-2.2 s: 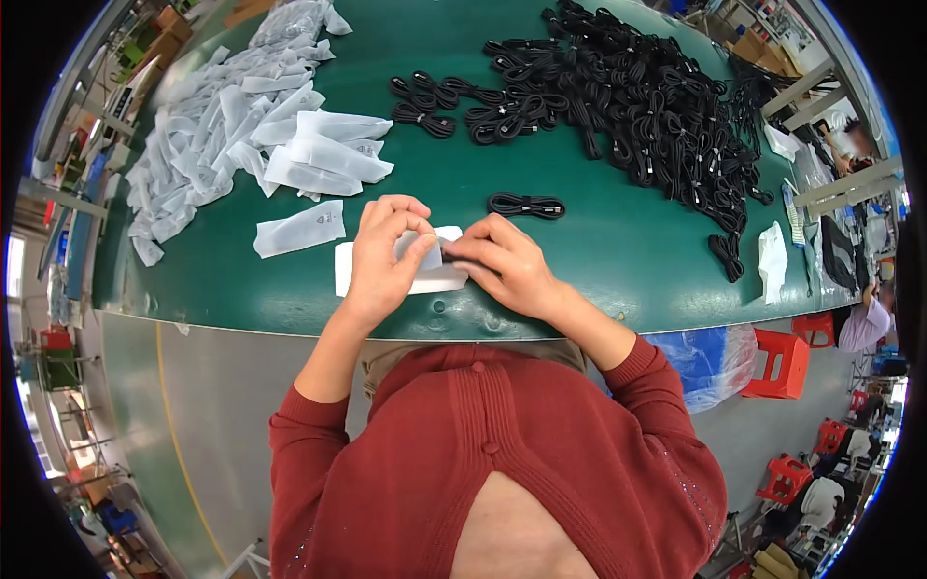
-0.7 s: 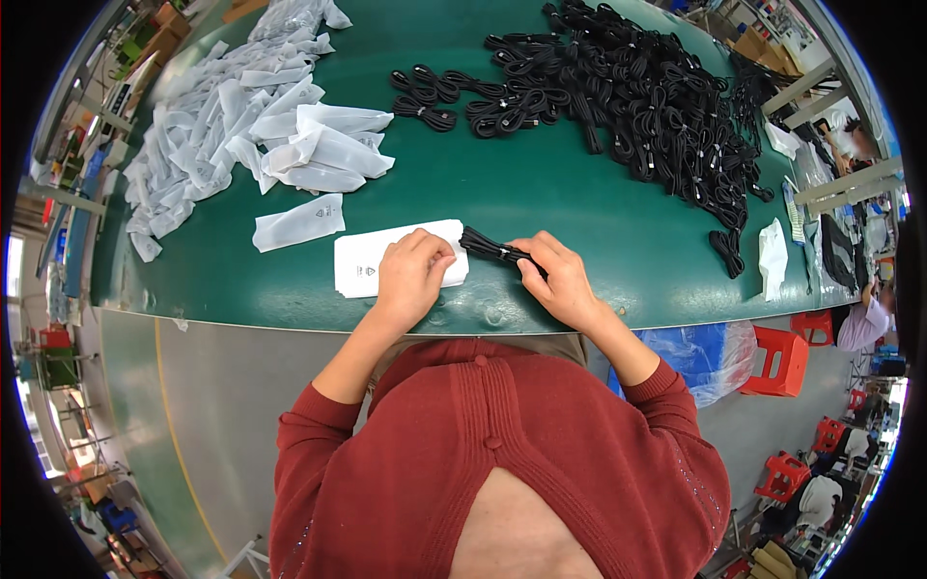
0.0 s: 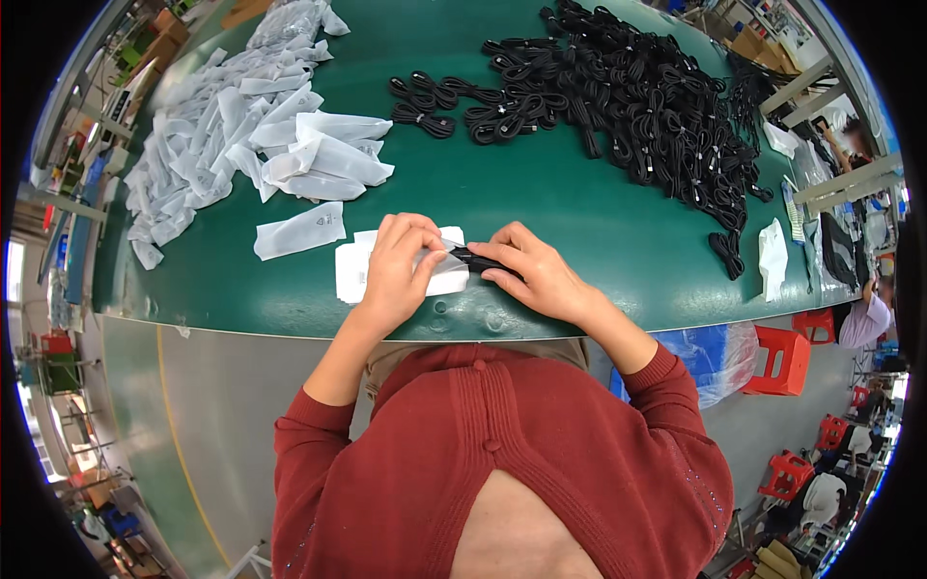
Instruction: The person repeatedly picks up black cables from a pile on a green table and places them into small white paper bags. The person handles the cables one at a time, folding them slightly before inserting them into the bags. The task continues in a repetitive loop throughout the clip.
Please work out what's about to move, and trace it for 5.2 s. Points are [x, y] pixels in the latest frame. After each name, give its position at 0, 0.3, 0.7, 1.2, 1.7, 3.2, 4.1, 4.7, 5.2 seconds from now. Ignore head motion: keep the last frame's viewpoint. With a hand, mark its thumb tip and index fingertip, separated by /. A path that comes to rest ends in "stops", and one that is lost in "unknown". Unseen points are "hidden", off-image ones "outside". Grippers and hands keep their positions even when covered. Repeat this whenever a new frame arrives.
coiled black cable: [475, 261] [451, 217] hidden hidden hidden hidden hidden hidden hidden
small white bag: [413, 256] [420, 234] [301, 141] hidden hidden hidden hidden hidden hidden
heap of filled white bags: [322, 156] [322, 156] [322, 156] [303, 137] [238, 120] hidden hidden hidden hidden
small white bag: [300, 230] [300, 230] [300, 230] [300, 230] [228, 218] hidden hidden hidden hidden
coiled black cable: hidden hidden hidden hidden hidden [482, 266] [477, 281] [442, 219] hidden
small white bag: hidden hidden [401, 267] [401, 267] [401, 267] [420, 259] [431, 272] [417, 237] [299, 125]
left hand: [441, 254]/[435, 251] [427, 221]/[420, 219] [293, 144]/[267, 121] [362, 174]/[367, 154] [285, 147]/[285, 119] [431, 250]/[426, 250] [436, 262]/[435, 259] [415, 206]/[415, 208] [277, 103]/[283, 100]
right hand: [487, 274]/[476, 249] [449, 230]/[464, 200] [427, 131]/[436, 103] [436, 133]/[433, 96] [492, 161]/[490, 120] [490, 266]/[494, 264] [478, 278]/[472, 270] [438, 236]/[457, 213] [497, 176]/[504, 164]

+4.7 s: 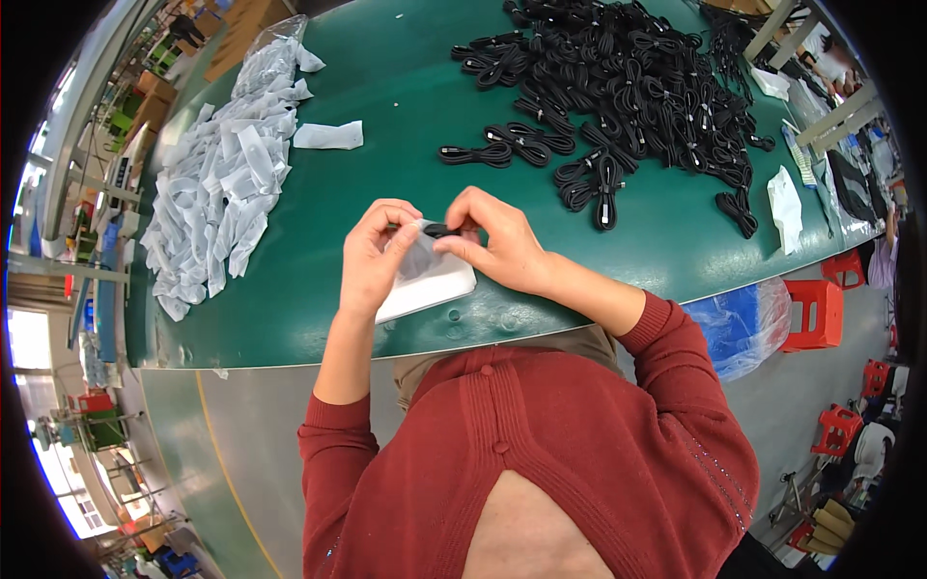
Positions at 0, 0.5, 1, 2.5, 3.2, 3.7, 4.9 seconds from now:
small white bag: [416, 253] [289, 168] [283, 213] stops
coiled black cable: [475, 153] [479, 159] [486, 190] [335, 168] hidden hidden hidden
small white bag: [427, 289] [427, 289] [427, 289] [365, 189] [290, 176] [301, 183] [301, 183]
coiled black cable: [517, 143] [517, 143] [517, 143] [517, 143] [507, 170] [492, 218] hidden
small white bag: hidden hidden hidden [410, 279] [410, 279] [407, 280] [418, 219]
left hand: [411, 224]/[411, 225] [265, 151]/[270, 147] [431, 255]/[425, 237] [312, 181]/[322, 176] [248, 162]/[251, 160] [456, 273]/[453, 264] [383, 203]/[386, 203]
right hand: [436, 248]/[451, 223] [492, 177]/[495, 164] [498, 207]/[499, 185] [480, 178]/[483, 160] [522, 193]/[517, 173] [502, 226]/[490, 202] [476, 221]/[468, 199]

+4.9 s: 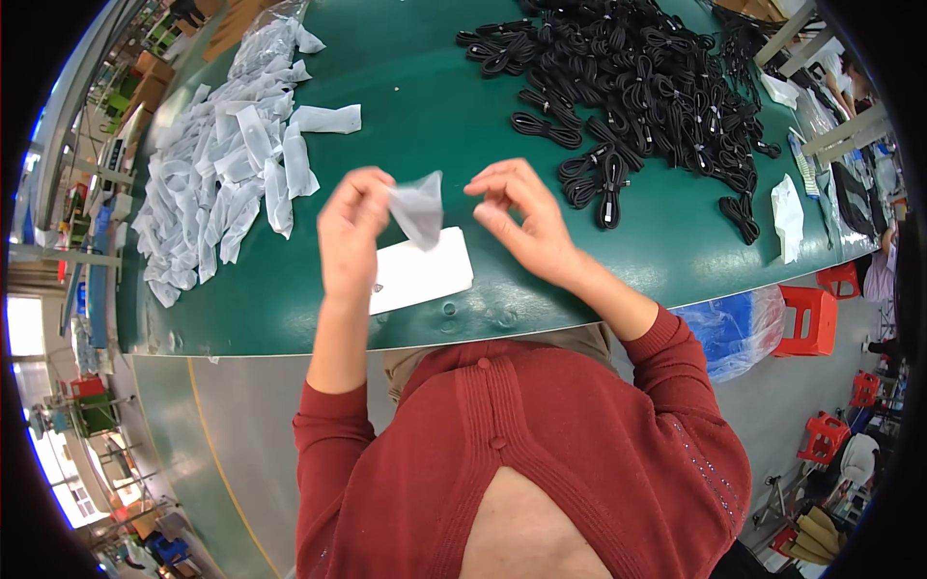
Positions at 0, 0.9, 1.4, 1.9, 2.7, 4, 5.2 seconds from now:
small white bag: [417, 208] [319, 159] [319, 159] [319, 159] hidden hidden hidden
coiled black cable: [546, 130] [493, 218] [503, 278] [476, 250] hidden hidden hidden
small white bag: [420, 271] [404, 272] [439, 277] [441, 259] [312, 181] stops
coiled black cable: [549, 107] [549, 107] [549, 107] [549, 107] [531, 126] [499, 277] hidden
small white bag: hidden hidden hidden hidden [402, 272] [438, 274] [338, 120]
left hand: [382, 191]/[385, 191] [449, 261]/[443, 261] [460, 269]/[455, 266] [433, 230]/[428, 228] [463, 269]/[453, 251] [455, 272]/[451, 268] [436, 248]/[429, 224]
right hand: [478, 214]/[471, 190] [517, 227]/[514, 218] [503, 276]/[499, 279] [483, 257]/[464, 235] [544, 133]/[551, 126] [504, 256]/[495, 259] [611, 201]/[627, 179]

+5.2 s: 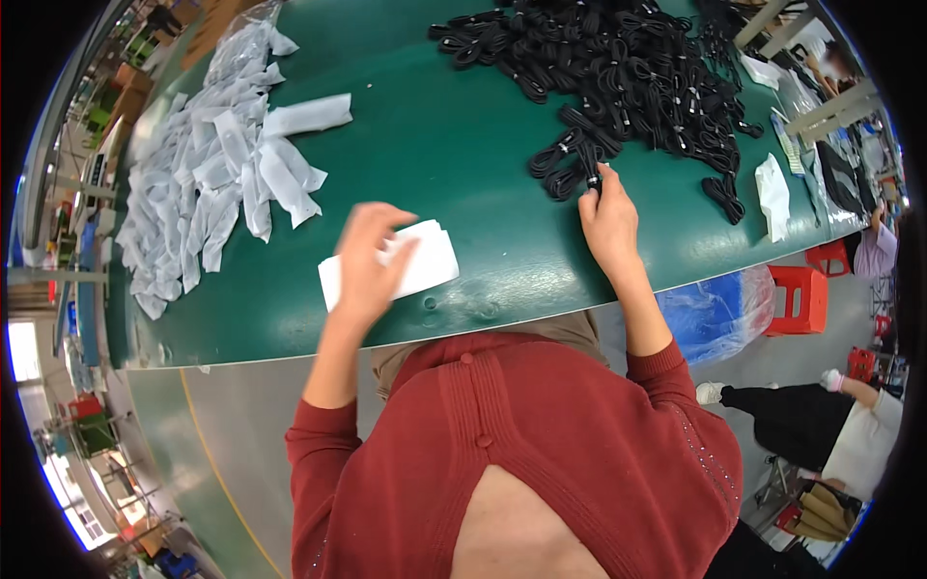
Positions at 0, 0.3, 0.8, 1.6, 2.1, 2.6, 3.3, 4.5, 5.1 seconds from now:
coiled black cable: [591, 171] [514, 213] [459, 244] [463, 264] [434, 235] hidden hidden hidden hidden
small white bag: [398, 262] [380, 269] [376, 269] [394, 256] [413, 273] [274, 164] [274, 164] hidden hidden
coiled black cable: [565, 181] [565, 181] [565, 181] [565, 181] [565, 181] [572, 177] [467, 247] [300, 150] hidden
small white bag: hidden hidden hidden hidden hidden [385, 267] [379, 269] [303, 162] [259, 174]
coiled black cable: [553, 153] [553, 153] [553, 153] [553, 153] [553, 153] [553, 153] [553, 153] [545, 151] [518, 176]
left hand: [412, 243]/[403, 219] [437, 259]/[431, 254] [427, 256]/[421, 251] [435, 261]/[430, 257] [404, 232]/[404, 237] [350, 208]/[341, 193] [422, 255]/[420, 254] [286, 150]/[295, 148] [384, 228]/[372, 208]
right hand: [589, 185]/[604, 162] [510, 236]/[514, 210] [474, 255]/[465, 225] [460, 245]/[466, 247] [447, 252]/[443, 225] [597, 184]/[592, 166] [490, 259]/[491, 239] [554, 147]/[544, 124] [527, 187]/[523, 166]

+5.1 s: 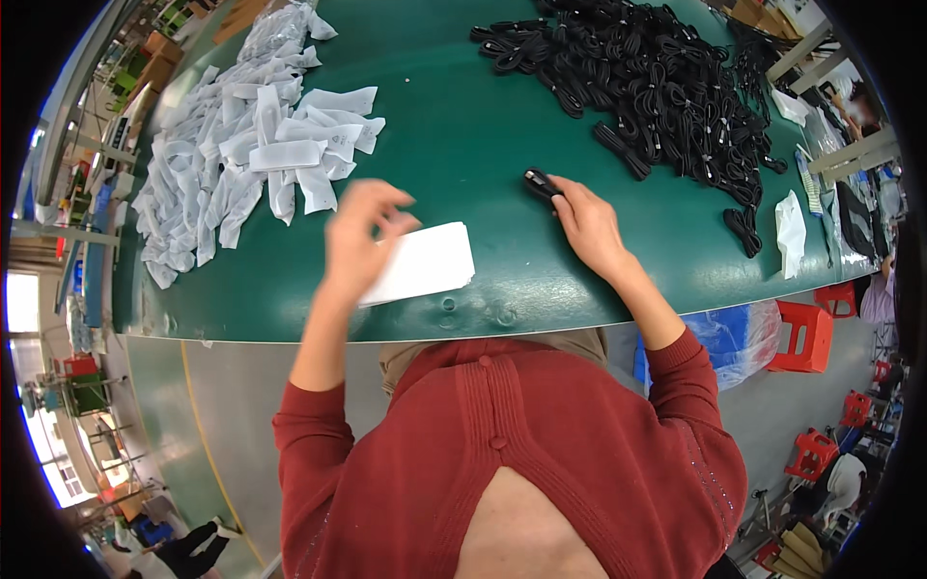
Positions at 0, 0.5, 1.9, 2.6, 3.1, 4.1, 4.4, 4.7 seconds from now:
coiled black cable: [547, 188] [488, 245] [459, 212] hidden hidden hidden hidden hidden
small white bag: [417, 262] [403, 267] [432, 229] [421, 199] [341, 103] [341, 103] hidden hidden
coiled black cable: [621, 151] [621, 151] [621, 151] [621, 151] [589, 164] [496, 271] hidden hidden
small white bag: hidden hidden hidden [410, 265] [410, 265] [436, 270] [387, 197] [328, 142]
left hand: [412, 224]/[402, 203] [445, 257]/[441, 255] [435, 209]/[431, 213] [363, 154]/[382, 152] [438, 257]/[436, 236] [454, 260]/[453, 259] [350, 181]/[353, 177] [315, 154]/[299, 133]
right hand: [556, 199]/[554, 179] [509, 260]/[488, 230] [470, 229]/[476, 214] [468, 201]/[476, 177] [599, 178]/[607, 178] [493, 284]/[487, 264] [546, 195]/[549, 162] [636, 149]/[652, 139]

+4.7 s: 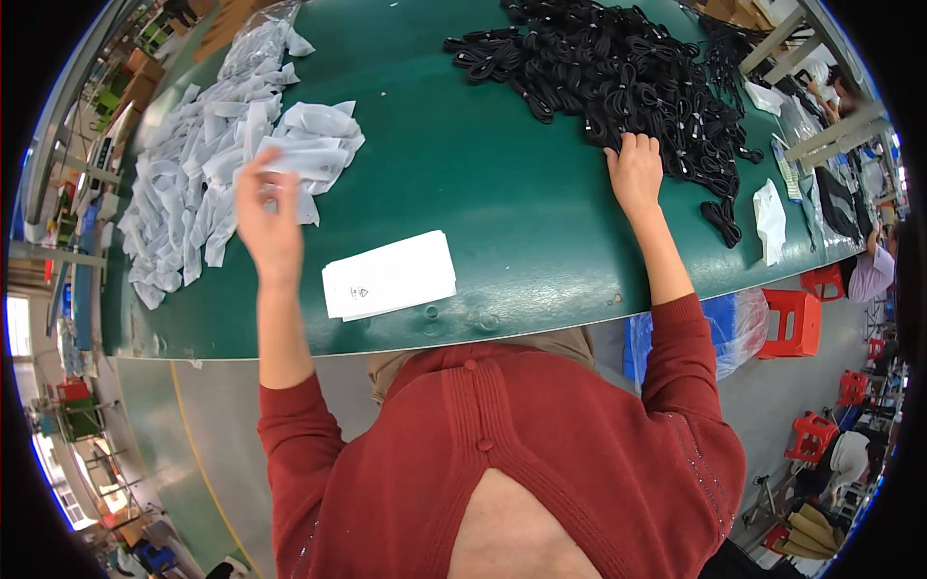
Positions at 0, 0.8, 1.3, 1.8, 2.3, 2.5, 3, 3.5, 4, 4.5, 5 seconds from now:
coiled black cable: [614, 138] [486, 263] [479, 278] [452, 271] [354, 170] hidden hidden hidden hidden hidden hidden
small white bag: [388, 275] [397, 276] [419, 286] [420, 278] [340, 202] [358, 181] [277, 204] stops
coiled black cable: hidden [608, 160] [608, 160] [608, 160] [613, 150] [600, 165] [514, 217] [470, 260] [481, 279] [459, 244] [456, 225]
small white bag: hidden hidden hidden hidden [391, 276] [391, 276] [391, 276] [387, 278] [404, 262] [433, 246] [447, 256]
left hand: [294, 171]/[279, 151] [421, 265]/[417, 263] [433, 276]/[428, 273] [414, 258]/[412, 253] [312, 173]/[316, 169] [310, 160]/[325, 156] [396, 242]/[386, 224] [429, 267]/[425, 265] [441, 277]/[439, 273] [428, 228]/[426, 227] [429, 195]/[444, 196]
right hand: [609, 149]/[625, 139] [511, 279]/[507, 261] [496, 284]/[494, 271] [458, 281]/[438, 258] [598, 171]/[616, 155] [604, 185]/[612, 167] [525, 227]/[520, 201] [487, 274]/[470, 245] [472, 262]/[468, 267] [473, 256]/[467, 224] [465, 248]/[465, 218]

